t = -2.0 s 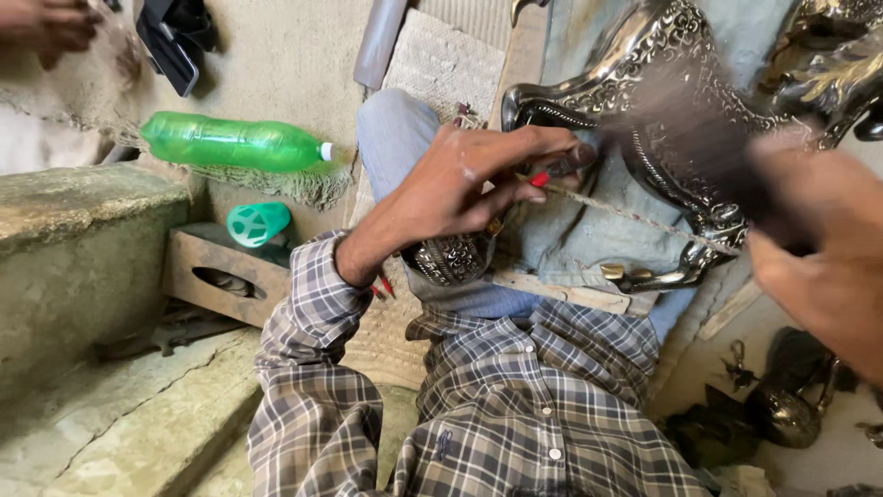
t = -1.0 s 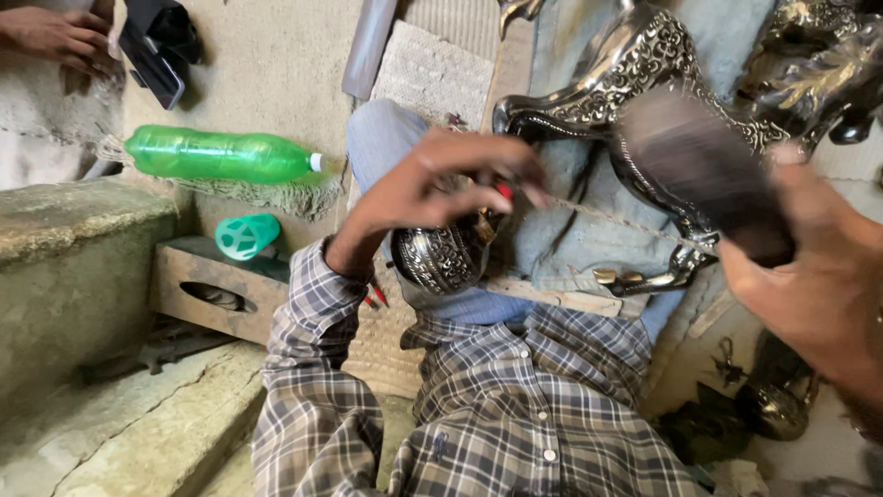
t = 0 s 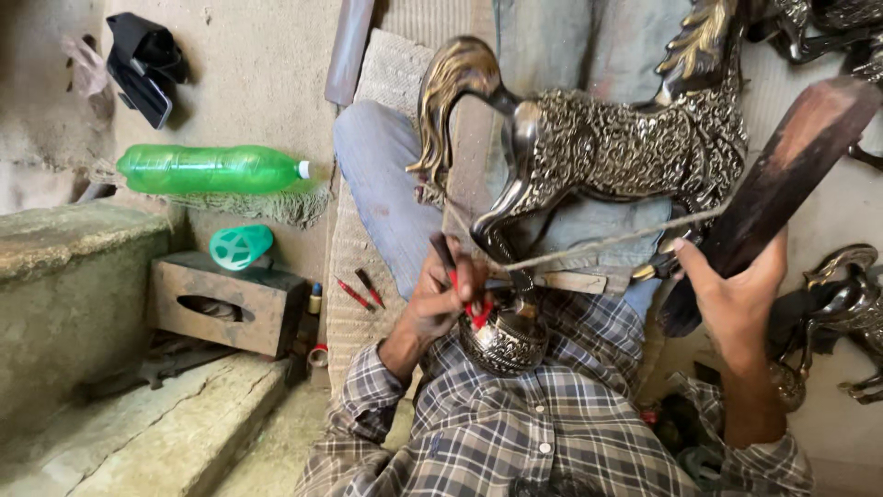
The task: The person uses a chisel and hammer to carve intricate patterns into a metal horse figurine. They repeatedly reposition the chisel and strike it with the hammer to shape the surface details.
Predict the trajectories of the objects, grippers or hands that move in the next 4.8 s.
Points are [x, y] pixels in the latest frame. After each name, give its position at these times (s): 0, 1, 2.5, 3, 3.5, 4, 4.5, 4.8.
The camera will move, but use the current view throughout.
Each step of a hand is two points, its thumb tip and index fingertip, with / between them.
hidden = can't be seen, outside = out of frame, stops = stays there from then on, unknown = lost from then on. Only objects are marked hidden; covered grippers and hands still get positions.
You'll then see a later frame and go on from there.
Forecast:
engraved metal horse figurine: [621, 152] [712, 95] [775, 181] [606, 248] stops
chisel with red grip: [457, 279] outside outside outside outside outside outside outside
dark wooden mallet: [766, 200] outside hidden hidden outside outside outside outside
left hand: [459, 303]/[463, 245] outside outside outside outside outside outside outside
right hand: [680, 244]/[729, 216] [843, 156]/outside outside [876, 105]/[878, 97] outside outside outside outside

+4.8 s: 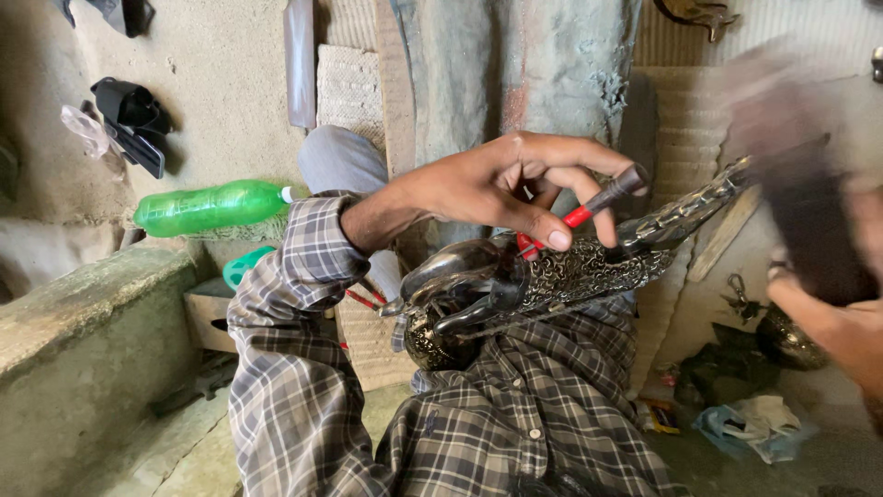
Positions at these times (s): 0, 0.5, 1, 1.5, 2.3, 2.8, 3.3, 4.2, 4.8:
chisel with red grip: [584, 213] [588, 181] [605, 144] [620, 110] [662, 33] [683, 5] outside outside outside
dark wooden mallet: [800, 179] [767, 172] [756, 153] [817, 107] [828, 62] [882, 15] [827, 33] outside [879, 37]
left hand: [564, 245]/[623, 184] [580, 208]/[633, 129] [589, 176]/[643, 104] [606, 142]/[665, 71] [644, 72]/outside [663, 46]/outside [676, 16]/outside outside outside
right hand: [774, 283]/[792, 222] [783, 254]/[800, 198] [797, 228]/[815, 143] [798, 208]/[814, 158] [835, 149]/[863, 66] [840, 136]/[868, 51] [844, 113]/[880, 20] [849, 89]/outside [882, 82]/outside

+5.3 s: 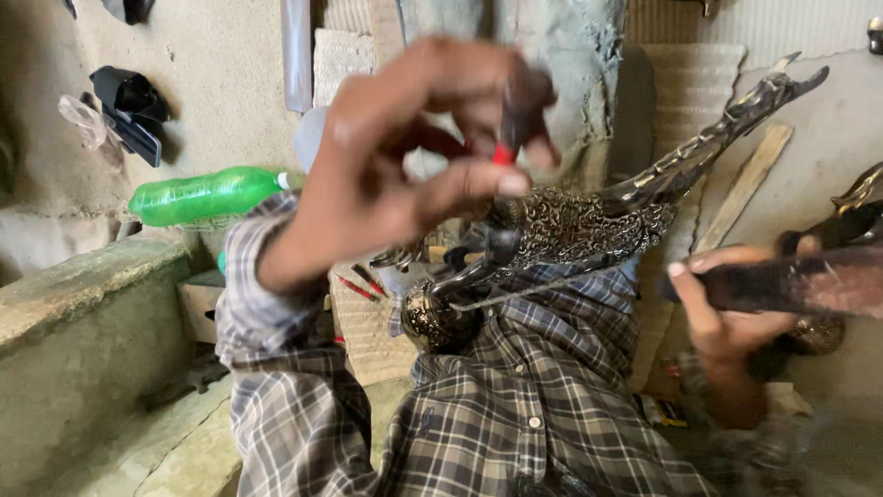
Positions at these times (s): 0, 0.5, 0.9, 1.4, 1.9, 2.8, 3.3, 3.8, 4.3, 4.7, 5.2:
chisel with red grip: [509, 142] [570, 202] [581, 219] [582, 221] [565, 200] [539, 211] [533, 210] [533, 204] [524, 212] [521, 220] [527, 214]
dark wooden mallet: [793, 286] [749, 267] [778, 236] [801, 212] [791, 195] [708, 176] [705, 167] [711, 160] [721, 155] [690, 165] [725, 157]
left hand: [518, 169]/[523, 103] [519, 199]/[578, 171] [533, 213]/[600, 184] [517, 199]/[603, 180] [504, 195]/[574, 169] [518, 205]/[564, 181] [517, 214]/[550, 187] [511, 212]/[545, 182] [512, 217]/[533, 193] [510, 226]/[539, 194] [519, 222]/[542, 199]
right hand: [682, 259]/[798, 228] [651, 275]/[711, 249] [703, 275]/[746, 265] [742, 258]/[758, 259] [726, 253]/[747, 249] [720, 250]/[732, 214] [716, 242]/[720, 205] [728, 232]/[722, 197] [733, 226]/[734, 206] [717, 224]/[723, 216] [729, 223]/[727, 201]

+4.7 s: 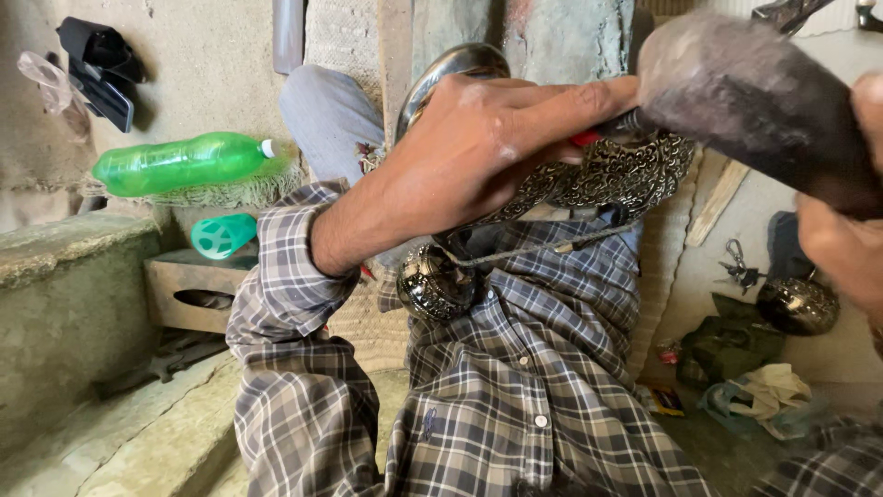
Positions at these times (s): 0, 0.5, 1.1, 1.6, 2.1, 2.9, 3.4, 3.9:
chisel with red grip: [602, 133] [607, 126] [598, 142] [601, 149] [602, 145] [608, 151] [615, 149] [605, 151]
dark wooden mallet: [759, 110] [795, 104] [764, 132] [839, 135] [839, 163] [833, 168] [780, 146] [739, 155]
left hand: [577, 151]/[642, 79] [589, 147]/[641, 91] [581, 157]/[622, 103] [572, 160]/[620, 118] [575, 158]/[612, 121] [556, 158]/[612, 125] [557, 150]/[613, 129] [555, 138]/[615, 131]
right hand: [791, 179]/[802, 166] [799, 180]/[796, 154] [795, 178]/[794, 160] [791, 178]/[790, 160] [787, 181]/[788, 165] [782, 171]/[786, 175] [792, 181]/[797, 181] [781, 184]/[789, 184]

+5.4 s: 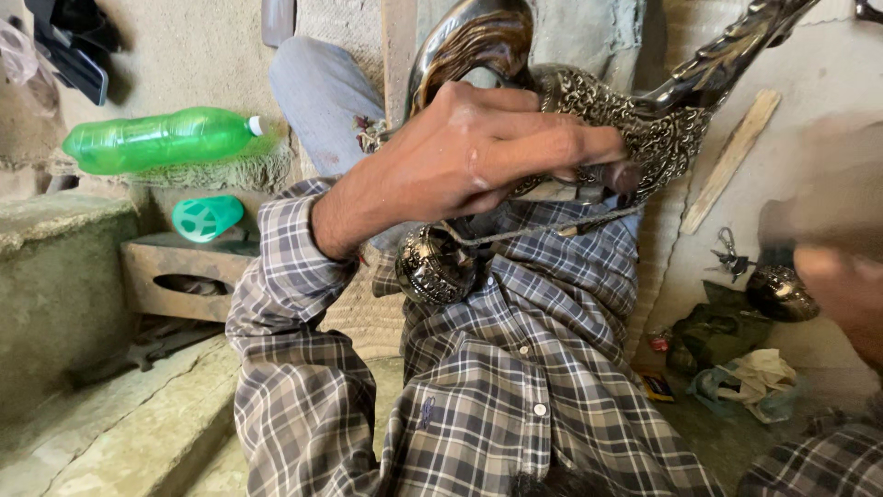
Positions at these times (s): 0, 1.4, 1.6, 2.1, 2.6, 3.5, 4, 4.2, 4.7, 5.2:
engraved metal horse figurine: [604, 124] [612, 96] [618, 102] [613, 50] outside outside stops
chisel with red grip: [607, 174] outside [429, 4] outside outside outside outside outside outside outside
dark wooden mallet: [835, 186] hidden hidden hidden hidden hidden outside [848, 35] outside outside
left hand: [524, 153]/[610, 142] [436, 27]/[427, 21] [456, 28]/[442, 39] outside outside outside outside outside outside outside
right hand: [790, 215]/[805, 212] [663, 109]/[751, 44] [679, 103]/[672, 94] [702, 80]/[691, 114] outside outside outside outside/[839, 14] outside outside

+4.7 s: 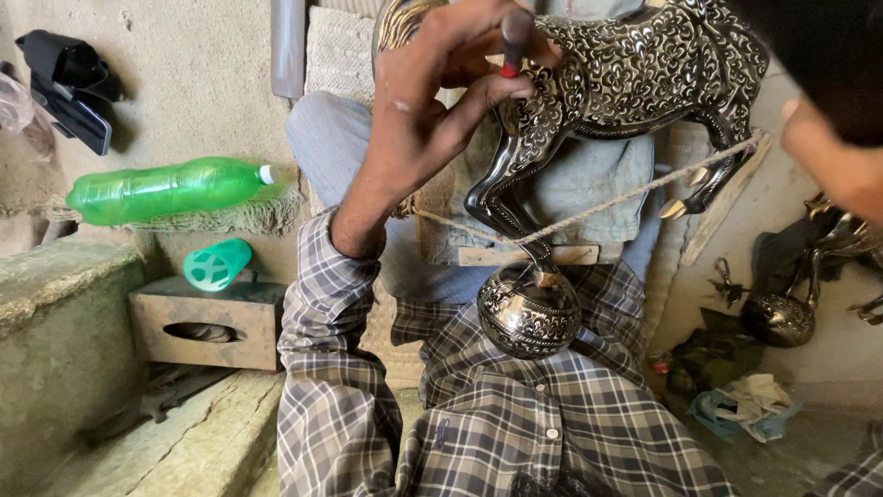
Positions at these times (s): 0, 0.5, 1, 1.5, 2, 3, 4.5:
chisel with red grip: [513, 55] [522, 56] [534, 65] [543, 63] [552, 63] [580, 84] [584, 42]
dark wooden mallet: [821, 62] [749, 36] [683, 32] [739, 27] [805, 40] [831, 37] outside
left hand: [523, 80]/[513, 3] [527, 84]/[522, 4] [538, 82]/[538, 19] [551, 79]/[545, 17] [549, 91]/[543, 24] [570, 98]/[580, 43] [569, 60]/[585, 5]
right hand: [754, 61]/[788, 51] [749, 45]/[794, 15] [743, 39]/outside [759, 39]/outside [774, 53]/outside [818, 55]/outside outside

